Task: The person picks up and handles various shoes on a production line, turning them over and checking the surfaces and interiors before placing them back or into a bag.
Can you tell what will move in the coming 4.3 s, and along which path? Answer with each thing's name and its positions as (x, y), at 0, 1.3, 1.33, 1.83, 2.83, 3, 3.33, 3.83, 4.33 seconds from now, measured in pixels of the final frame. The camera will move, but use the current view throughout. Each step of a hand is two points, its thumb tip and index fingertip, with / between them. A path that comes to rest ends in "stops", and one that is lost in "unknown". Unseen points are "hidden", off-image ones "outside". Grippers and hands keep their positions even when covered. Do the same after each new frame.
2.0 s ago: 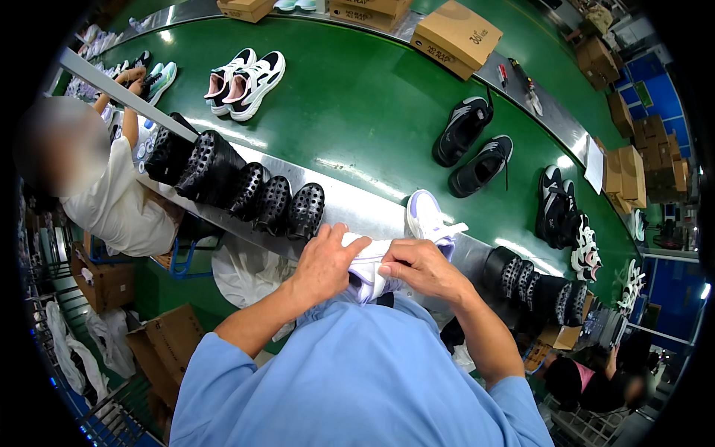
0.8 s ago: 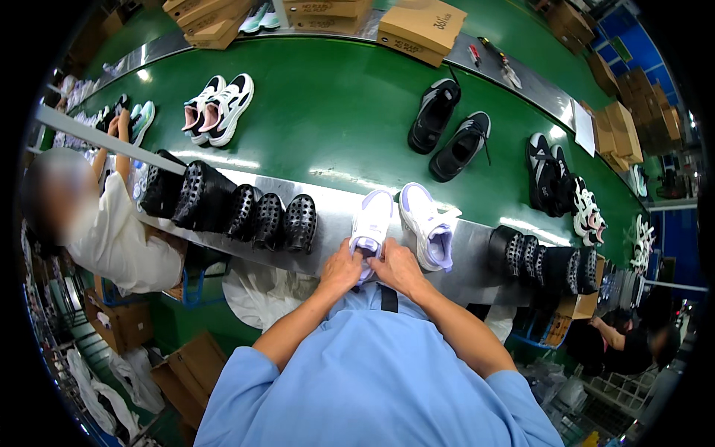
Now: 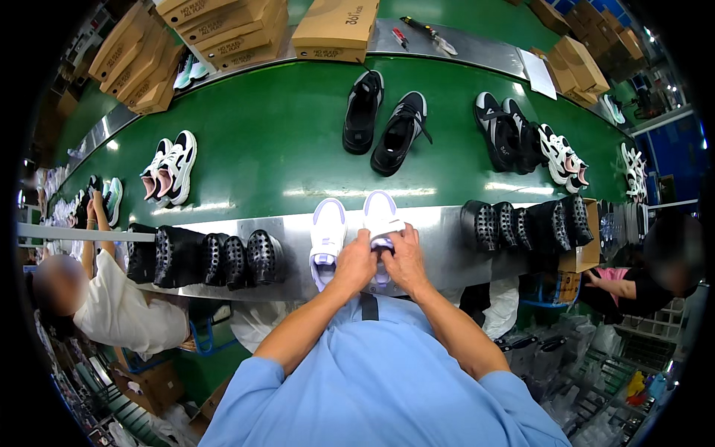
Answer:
white and lavender sneaker: (326, 240) (326, 240) (326, 240) (326, 240) (326, 240) (331, 242) (330, 241) (252, 163) (229, 157)
white and lavender sneaker: (382, 229) (392, 232) (392, 232) (394, 243) (387, 241) (382, 241) (361, 227) (298, 166) (259, 148)
left hand: (370, 251)/(366, 232) (389, 257)/(377, 265) (389, 256)/(375, 264) (378, 250)/(372, 267) (378, 277)/(374, 275) (339, 300)/(343, 286) (367, 287)/(368, 266) (283, 197)/(273, 190) (322, 165)/(336, 137)
right hand: (387, 252)/(385, 232) (382, 259)/(385, 262) (381, 261)/(385, 263) (384, 226)/(387, 235) (404, 261)/(410, 265) (397, 266)/(406, 253) (378, 245)/(380, 227) (440, 237)/(437, 234) (444, 271)/(442, 269)

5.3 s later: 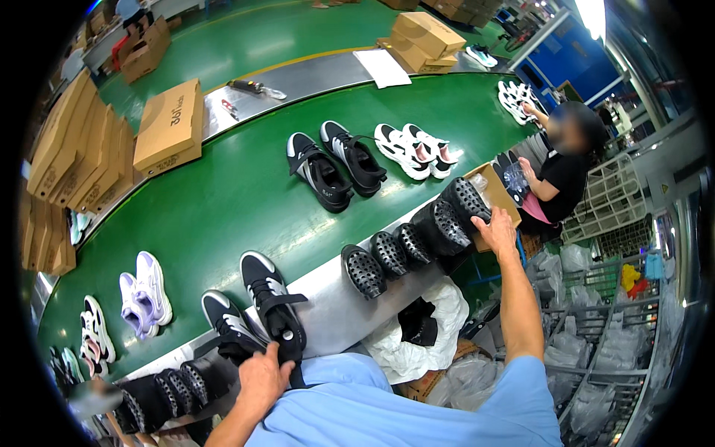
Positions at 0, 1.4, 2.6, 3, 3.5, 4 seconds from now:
black and grey strap sneaker: (232, 327) (235, 333) (235, 333) (235, 333) (235, 333) (236, 346)
black and grey strap sneaker: (274, 304) (287, 304) (295, 286) (294, 307) (299, 304) (288, 306)
left hand: (286, 360)/(270, 343) (288, 308)/(279, 307) (274, 309)/(270, 307) (293, 332)/(277, 318) (292, 362)/(270, 342) (257, 372)/(242, 362)
right hand: (474, 219)/(494, 210) (299, 341)/(310, 329) (302, 308)/(311, 303) (317, 315)/(319, 303) (319, 314)/(323, 311) (306, 328)/(319, 307)

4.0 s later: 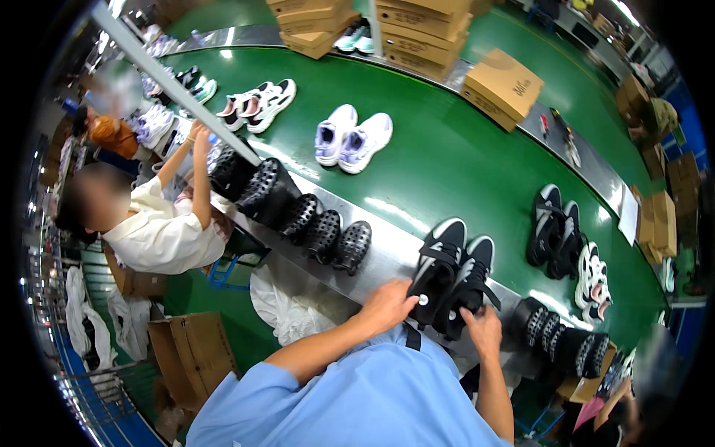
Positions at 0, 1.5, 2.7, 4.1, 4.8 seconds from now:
black and grey strap sneaker: (437, 268) (442, 260) (434, 265) (430, 257) (417, 258)
left hand: (410, 296)/(406, 277) (431, 282)/(433, 272) (430, 274)/(431, 245) (423, 286)/(416, 278) (423, 296)/(414, 297)
right hand: (467, 312)/(483, 310) (425, 325)/(450, 312) (434, 290)/(450, 279) (414, 287)/(416, 292) (424, 294)/(426, 297)

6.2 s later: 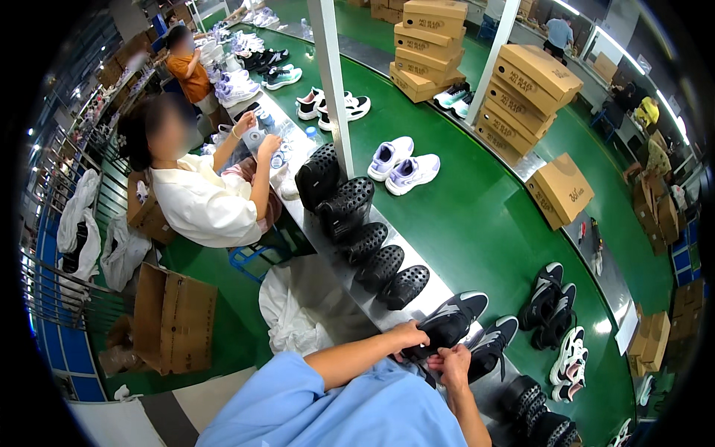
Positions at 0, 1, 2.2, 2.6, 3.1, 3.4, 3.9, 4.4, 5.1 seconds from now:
black and grey strap sneaker: (447, 323) (447, 359) (438, 360) (454, 331) (449, 316) (461, 316) (451, 315) (454, 311) (449, 317)
left hand: (426, 343)/(418, 325) (413, 344)/(442, 325) (406, 348)/(432, 329) (411, 350)/(414, 327) (422, 338)/(416, 317) (441, 330)/(452, 322) (436, 324)/(441, 320) (442, 333)/(431, 331) (464, 369)/(456, 360)
right hand: (440, 348)/(446, 349) (474, 371)/(471, 370) (464, 352)/(470, 355) (439, 355)/(450, 352) (473, 373)/(475, 372) (470, 381)/(474, 385) (444, 338)/(432, 349) (430, 336)/(425, 346) (450, 361)/(440, 365)

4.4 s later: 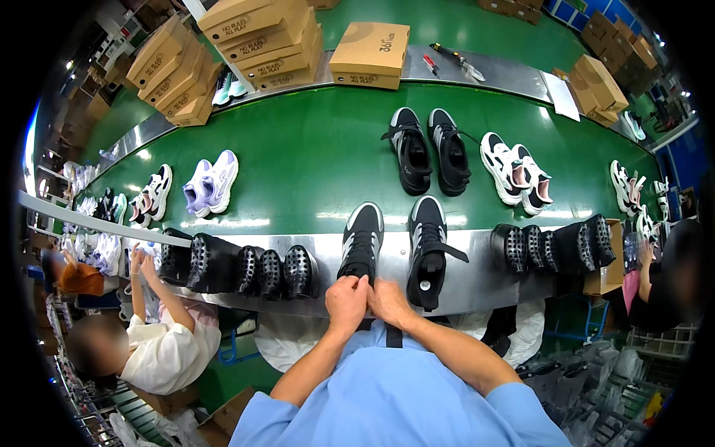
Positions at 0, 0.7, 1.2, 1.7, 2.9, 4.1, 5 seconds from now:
black and grey strap sneaker: (360, 248) (361, 256) (361, 256) (361, 256) (361, 256) (364, 248) (279, 170)
black and grey strap sneaker: (427, 250) (429, 248) (430, 248) (430, 245) (421, 256) (401, 255) (311, 177)
pair of white, black and pink sneakers: (515, 172) (515, 172) (515, 172) (515, 172) (515, 172) (515, 172) (491, 164)
left hand: (365, 277)/(358, 282) (419, 284)/(405, 283) (420, 278)/(403, 281) (425, 273)/(410, 275) (406, 272)/(408, 273) (385, 318)/(395, 295) (304, 212)/(295, 200)
right hand: (365, 284)/(375, 292) (407, 285)/(406, 294) (402, 286)/(401, 297) (405, 284)/(406, 290) (424, 282)/(424, 289) (411, 279)/(418, 274) (495, 190)/(501, 184)

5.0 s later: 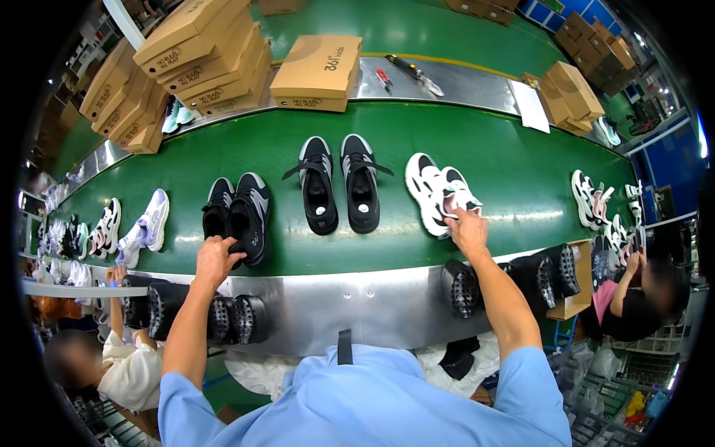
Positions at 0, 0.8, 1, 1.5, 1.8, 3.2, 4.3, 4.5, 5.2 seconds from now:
black and grey strap sneaker: (219, 212) (203, 210) stops
black and grey strap sneaker: (250, 218) (231, 209) stops
black and grey strap sneaker: (317, 184) (304, 223) (306, 274) (305, 274) (305, 274) (305, 274) (305, 274) (307, 288) (305, 292)
black and grey strap sneaker: (360, 182) (348, 217) (357, 271) (368, 289) (358, 287) (361, 289) (359, 286) (358, 286) (341, 302)
pair of white, black and pink sneakers: (442, 196) (456, 189) stops
left hand: (243, 257)/(234, 245) (315, 271)/(327, 255) (323, 338)/(331, 318) (355, 306)/(355, 288) (350, 307)/(351, 299) (359, 302)/(351, 294) (350, 329)/(342, 298) (312, 332)/(288, 304) (133, 321)/(120, 320)
right hand: (448, 221)/(455, 213) (347, 269)/(353, 257) (354, 323)/(360, 307) (551, 297)/(569, 296) (568, 288)/(583, 291) (394, 343)/(417, 350) (380, 302)/(388, 299) (372, 302)/(382, 299) (349, 344)/(357, 341)

